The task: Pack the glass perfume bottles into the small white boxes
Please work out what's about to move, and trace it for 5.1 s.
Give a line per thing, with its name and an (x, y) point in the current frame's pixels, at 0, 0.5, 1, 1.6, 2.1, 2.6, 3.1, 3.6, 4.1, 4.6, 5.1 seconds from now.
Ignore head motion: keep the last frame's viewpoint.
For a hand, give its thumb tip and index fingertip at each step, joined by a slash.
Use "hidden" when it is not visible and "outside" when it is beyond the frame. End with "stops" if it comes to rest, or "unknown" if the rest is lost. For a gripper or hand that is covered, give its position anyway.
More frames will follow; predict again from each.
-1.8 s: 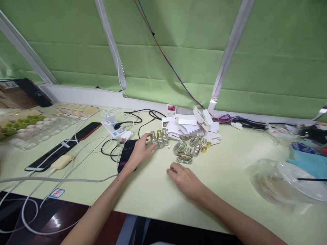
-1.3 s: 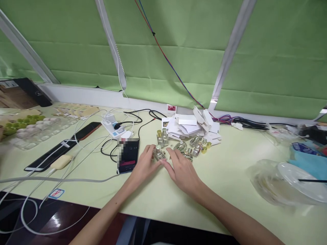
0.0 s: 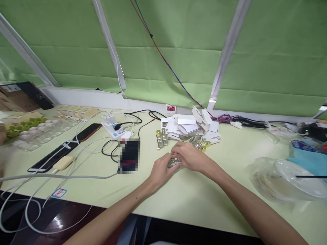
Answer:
clear glass perfume bottle: (174, 162) (173, 160) (171, 161) (171, 160) (175, 154) (176, 151) (176, 146) stops
clear glass perfume bottle: (160, 141) (160, 141) (160, 141) (160, 141) (151, 140) (159, 158) (174, 164) (178, 159) (182, 156) (182, 158) (181, 152)
gold bottle cap: (158, 133) (158, 133) (158, 133) (158, 133) (150, 134) (157, 150) (174, 158) (184, 152) (185, 148) (212, 145) (210, 145)
left hand: (180, 163)/(177, 160) (178, 162)/(173, 158) (172, 164)/(168, 161) (159, 143)/(155, 135) (157, 143)/(151, 139) (162, 164)/(161, 151) (180, 170)/(172, 162) (184, 159)/(183, 162) (186, 157)/(185, 156) (185, 162)/(181, 153) (169, 145)/(168, 142)
right hand: (177, 155)/(177, 161) (182, 135)/(178, 136) (212, 155)/(209, 155) (182, 169)/(182, 173) (172, 172)/(165, 164) (175, 163)/(170, 158) (182, 149)/(177, 150) (180, 151)/(184, 154) (190, 149)/(183, 150) (209, 148)/(209, 150) (208, 146)/(207, 145)

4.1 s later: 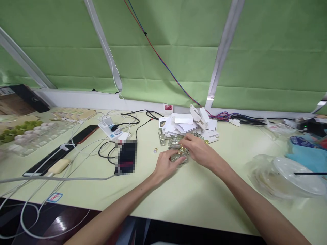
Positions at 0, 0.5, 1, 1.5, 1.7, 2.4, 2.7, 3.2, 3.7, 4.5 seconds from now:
clear glass perfume bottle: (162, 138) (162, 138) (161, 142) (153, 137) (146, 141) (172, 161) (178, 163) (179, 161) (181, 161) (183, 161)
gold bottle cap: (182, 148) (210, 144) (207, 144) (206, 143) (206, 143) hidden hidden hidden hidden hidden
left hand: (184, 157)/(183, 156) (183, 162)/(179, 153) (166, 146)/(165, 142) (158, 137)/(155, 133) (152, 142)/(147, 138) (175, 165)/(171, 159) (181, 162)/(182, 166) (188, 160)/(188, 161) (189, 161)/(188, 161) (189, 161)/(188, 158)
right hand: (188, 148)/(181, 150) (207, 147)/(206, 149) (206, 145)/(205, 145) (169, 169)/(164, 163) (169, 169)/(163, 164) (174, 155)/(178, 156) (177, 155)/(184, 157) (185, 155)/(188, 162) (193, 156)/(180, 158) (189, 151)/(187, 154)

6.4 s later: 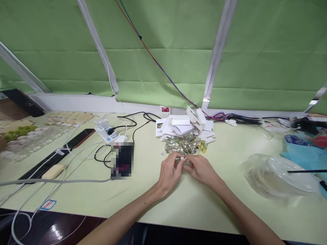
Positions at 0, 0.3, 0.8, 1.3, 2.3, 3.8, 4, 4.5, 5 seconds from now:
small silver cap: (182, 158) (182, 158) (181, 158) (163, 144) (162, 147) stops
left hand: (183, 159)/(183, 161) (181, 159)/(184, 160) (182, 158)/(182, 161) (169, 142)/(170, 142) (154, 141)/(155, 140) (154, 141)/(154, 140) stops
right hand: (184, 167)/(186, 167) (184, 167)/(184, 166) (184, 165)/(185, 168) (180, 167)/(181, 163) (180, 166)/(180, 157) (215, 143)/(216, 140) stops

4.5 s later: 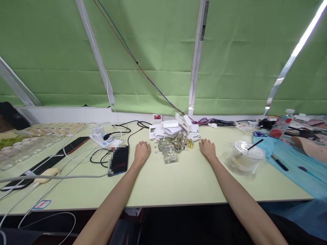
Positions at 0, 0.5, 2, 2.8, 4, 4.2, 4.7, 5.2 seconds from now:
small white box with flower picture: (181, 121) (181, 121) (181, 121) (181, 121) (180, 121) (181, 121) (183, 111) (163, 135)
left hand: (148, 145)/(148, 146) (148, 145)/(148, 146) (147, 144)/(147, 142) (153, 143)/(154, 147) (154, 145)/(156, 148) (154, 145)/(156, 147) (155, 141)/(156, 145) (159, 142)/(162, 140)
right hand: (201, 143)/(201, 141) (201, 142)/(201, 141) (202, 141)/(204, 135) (190, 136)/(188, 134) (184, 130)/(183, 128) (185, 128)/(183, 126) (184, 124)/(182, 124) (175, 151)/(169, 152)

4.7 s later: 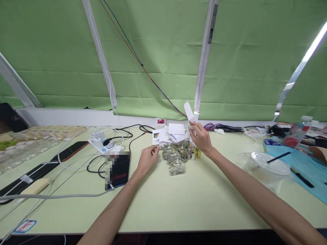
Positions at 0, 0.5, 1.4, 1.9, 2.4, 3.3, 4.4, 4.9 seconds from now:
small white box with flower picture: (190, 115) (169, 142) (170, 142) (168, 140) (171, 141) (174, 144) (174, 141) (174, 141)
left hand: (160, 148)/(160, 152) (166, 150)/(168, 148) (169, 150)/(166, 144) (165, 147)/(163, 143) (165, 147)/(162, 140) (165, 147)/(164, 137) (170, 156)/(169, 139) (171, 156)/(170, 140)
right hand: (192, 130)/(189, 130) (183, 161)/(177, 162) (180, 164)/(175, 166) (191, 155)/(190, 148) (189, 156)/(187, 145) (189, 158)/(187, 154) (186, 160)/(183, 154) (186, 159)/(183, 157)

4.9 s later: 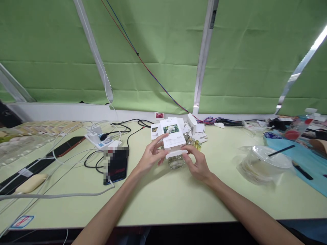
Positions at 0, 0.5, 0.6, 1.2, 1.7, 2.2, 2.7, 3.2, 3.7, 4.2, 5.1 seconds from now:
left hand: (169, 150)/(168, 134) (169, 151)/(169, 136) (169, 152)/(169, 136) (175, 159)/(171, 137) (176, 157)/(171, 138) (176, 155)/(172, 138) stops
right hand: (184, 154)/(181, 151) (185, 152)/(183, 149) (186, 151)/(184, 149) (187, 149)/(185, 148) (187, 148)/(186, 148) (186, 149)/(188, 148) (186, 149)/(191, 141) (186, 149)/(188, 135) (186, 150)/(184, 135) (186, 151)/(183, 137) (185, 149)/(181, 136)

